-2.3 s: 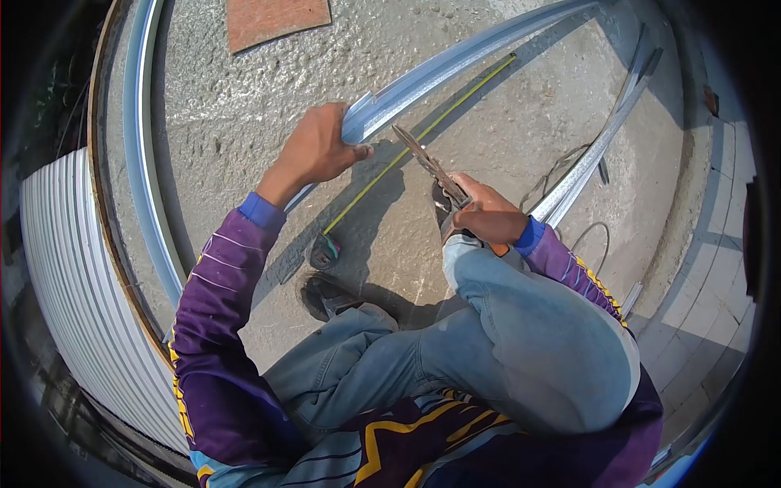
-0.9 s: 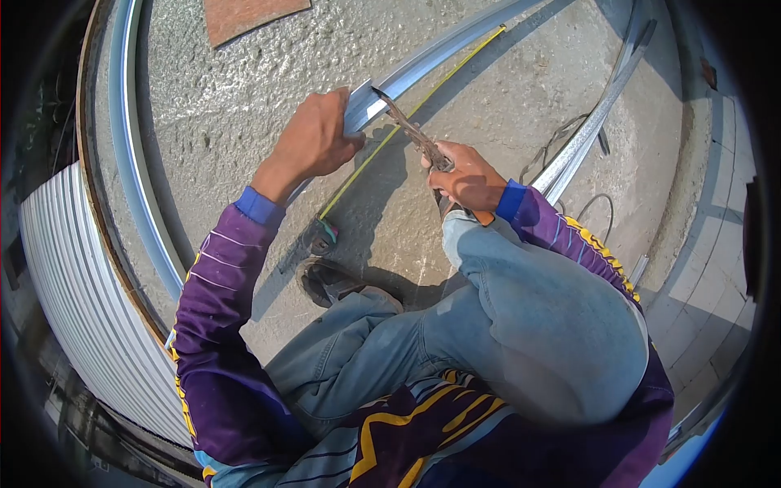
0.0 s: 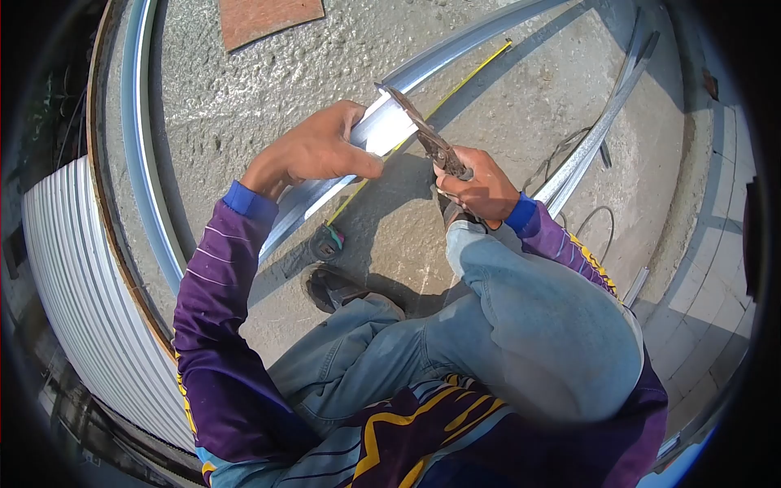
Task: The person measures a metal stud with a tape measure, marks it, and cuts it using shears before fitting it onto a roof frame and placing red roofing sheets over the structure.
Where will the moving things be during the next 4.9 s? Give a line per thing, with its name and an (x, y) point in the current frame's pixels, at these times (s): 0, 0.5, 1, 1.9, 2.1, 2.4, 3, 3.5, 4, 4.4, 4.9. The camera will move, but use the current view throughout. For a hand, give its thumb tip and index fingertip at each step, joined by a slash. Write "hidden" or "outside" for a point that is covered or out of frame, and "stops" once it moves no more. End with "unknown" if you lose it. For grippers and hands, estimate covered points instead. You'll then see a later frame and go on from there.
orange-handled metal shears: (442, 152) (513, 121) (509, 115) (509, 115) (509, 115) (509, 115) hidden hidden hidden hidden hidden
long silver metal stud: (458, 44) (470, 16) (524, 3) (643, 99) (721, 196) (721, 196) hidden hidden hidden hidden hidden
long silver metal stud: (598, 134) (598, 134) (615, 121) (677, 213) (697, 312) hidden hidden hidden outside outside outside
short metal stud offcut: (317, 189) (302, 117) (261, 116) (261, 116) (261, 116) hidden hidden hidden hidden hidden hidden
left hand: (382, 183)/(374, 157) (334, 98)/(318, 58) (386, 59)/(382, 20) (556, 236)/(539, 184) (622, 375)/(644, 320) unknown
right hand: (442, 179)/(437, 166) (490, 131)/(531, 123) (572, 141)/(601, 155) (607, 360)/(611, 347) (568, 466)/(575, 450) outside unknown

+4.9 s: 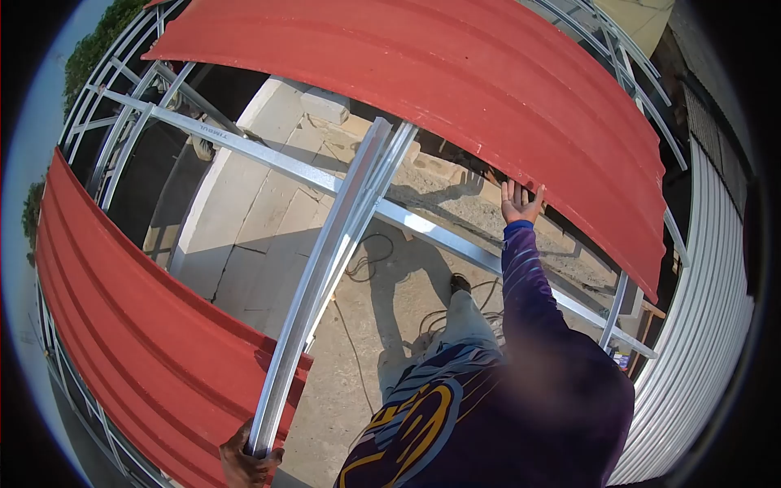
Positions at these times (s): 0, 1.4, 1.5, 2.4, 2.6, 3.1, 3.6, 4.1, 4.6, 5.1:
long silver metal stud: (315, 274) (341, 266) (346, 259) (372, 239) (371, 236) (373, 222) (394, 220) (401, 213) (415, 206) (396, 206)
red ribbed roofing sheet: (458, 73) (477, 35) (474, 31) (502, 29) (499, 27) (486, 23) (489, 7) outside outside (457, 21)
left hand: (312, 449)/(270, 425) (351, 300)/(334, 262) (355, 278)/(341, 247) (394, 169)/(392, 166) (398, 155)/(396, 150) (405, 132)/(405, 127) (412, 137)/(410, 134) (413, 137)/(410, 136) (426, 109)/(426, 107) (415, 117)/(409, 113)
right hand: (544, 182)/(523, 185) (601, 83)/(586, 87) (602, 77)/(588, 83) (628, 58)/(612, 59) (626, 60)/(610, 64) (623, 61)/(604, 68) (635, 48)/(617, 58) (641, 43)/(627, 55) (642, 47)/(626, 63) (622, 91)/(603, 99)

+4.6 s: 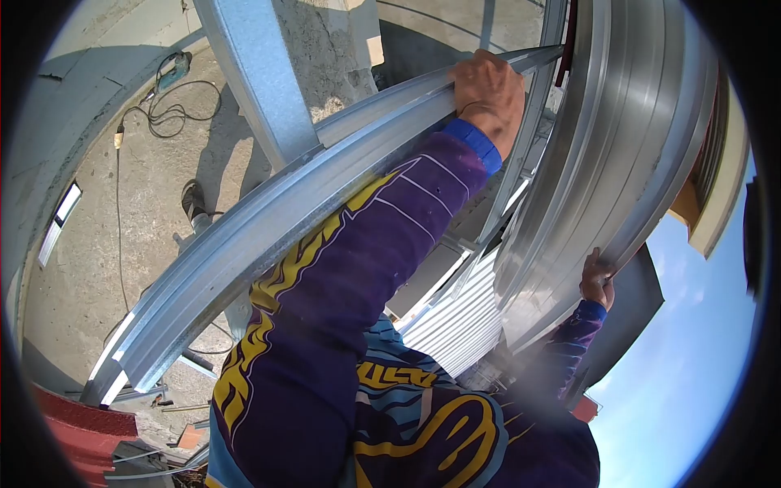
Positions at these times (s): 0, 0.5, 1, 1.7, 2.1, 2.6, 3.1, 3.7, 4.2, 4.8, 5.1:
long silver metal stud: (336, 168) (314, 149) (293, 140) (309, 123) (284, 122) (306, 136) (287, 149) stops
red ribbed roofing sheet: (635, 128) (607, 106) (628, 182) (648, 240) (687, 284) (716, 301) hidden (639, 486) (661, 445) (731, 182) hidden
left hand: (490, 98)/(489, 92) (474, 92)/(469, 73) (229, 268)/(200, 216) (246, 247)/(228, 193) (239, 247)/(228, 212) (308, 256)/(273, 227) outside unknown
right hand: (614, 270)/(595, 252) (572, 253)/(556, 235) (521, 231)/(515, 218) (504, 222)/(501, 210) (460, 215)/(460, 210) (473, 226)/(466, 212) (462, 244)/(425, 225) (441, 268)/(419, 252) (476, 243)/(445, 227) (465, 246)/(432, 229) (484, 248)/(463, 234)

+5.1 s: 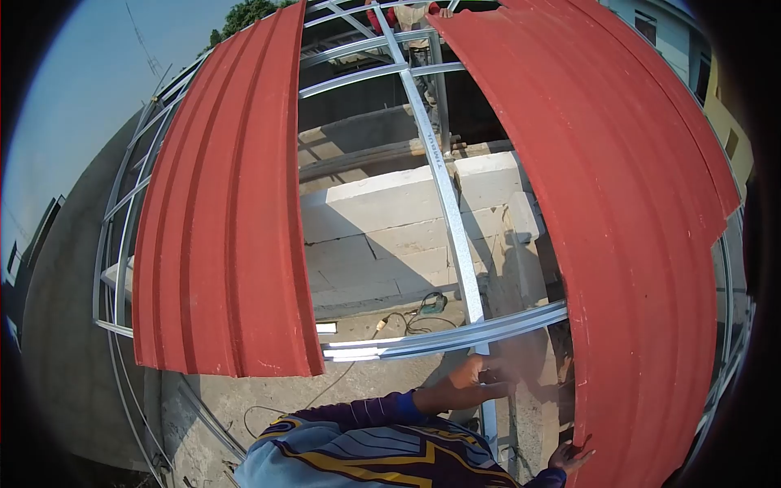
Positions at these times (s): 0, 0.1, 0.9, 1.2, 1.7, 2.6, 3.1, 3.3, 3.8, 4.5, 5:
red ribbed roofing sheet: (616, 201) (609, 199) (621, 310) (632, 268) (630, 251) (631, 246) (661, 258) (669, 262) (701, 292) hidden (734, 309)
left hand: (514, 389)/(515, 385) (508, 381)/(506, 379) (465, 361)/(463, 353) (486, 378)/(487, 369) (508, 398)/(514, 377) (239, 184)/(230, 169) (588, 379)/(577, 368) (600, 380)/(591, 374) (578, 445)/(601, 434) (656, 413)/(662, 405) (694, 419)/(702, 410)
right hand: (601, 443)/(589, 438) (602, 440)/(593, 434) (581, 454)/(561, 458) (576, 470)/(561, 464) (575, 475)/(557, 475) (584, 481)/(584, 473) (578, 481)/(580, 473) (582, 486)/(583, 476) outside outside/(605, 484) (660, 437)/(671, 403)

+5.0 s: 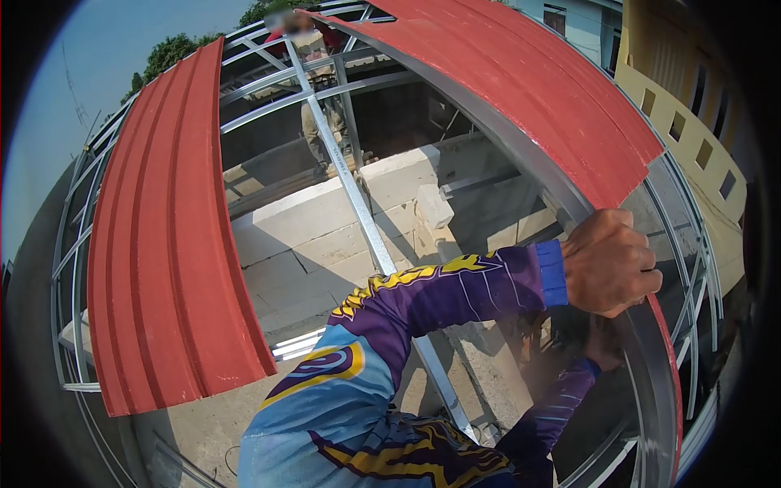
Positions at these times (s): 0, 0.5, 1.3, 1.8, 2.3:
red ribbed roofing sheet: (561, 152) (521, 102) (581, 111) (469, 130) (268, 198)
left hand: (633, 294)/(635, 281) (639, 232)/(647, 208) unknown
right hand: (630, 352)/(627, 321) (621, 337)/(616, 310) (673, 364)/(668, 308) unknown

